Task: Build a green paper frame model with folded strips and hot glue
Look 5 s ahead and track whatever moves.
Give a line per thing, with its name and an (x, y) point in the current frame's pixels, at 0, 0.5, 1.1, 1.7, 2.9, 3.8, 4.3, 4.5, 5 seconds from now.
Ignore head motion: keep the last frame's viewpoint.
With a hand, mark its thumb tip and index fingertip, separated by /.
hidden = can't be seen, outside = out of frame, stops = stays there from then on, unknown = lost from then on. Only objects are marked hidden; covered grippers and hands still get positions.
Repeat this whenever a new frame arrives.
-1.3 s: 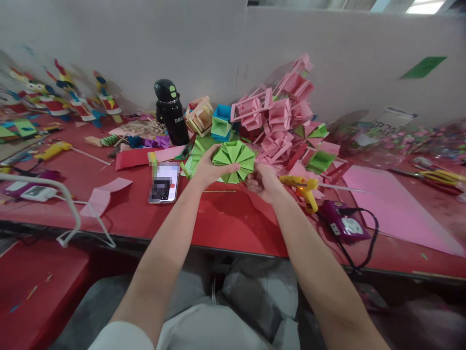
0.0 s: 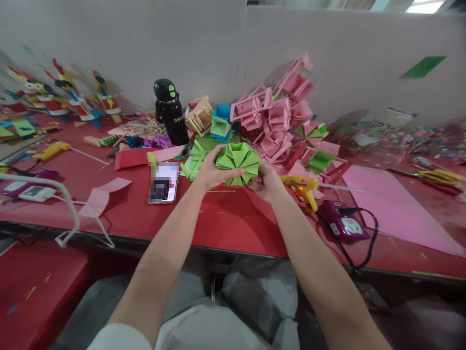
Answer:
green folded paper wheel model: (238, 162) (237, 161) (236, 160) (237, 162) (236, 160) (238, 162) (229, 156) (232, 161) (248, 150)
left hand: (246, 172)/(234, 151) (244, 169)/(232, 150) (243, 169)/(230, 149) (245, 172)/(233, 150) (244, 170)/(231, 148) (246, 173)/(233, 149) (231, 154)/(222, 143) (234, 153)/(229, 150) (218, 155)/(219, 151)
right hand: (248, 164)/(257, 171) (251, 160)/(258, 171) (246, 165)/(259, 174) (247, 166)/(259, 172) (246, 168)/(258, 174) (245, 170)/(258, 173) (249, 167)/(248, 155) (250, 169)/(246, 163) (260, 161)/(258, 164)

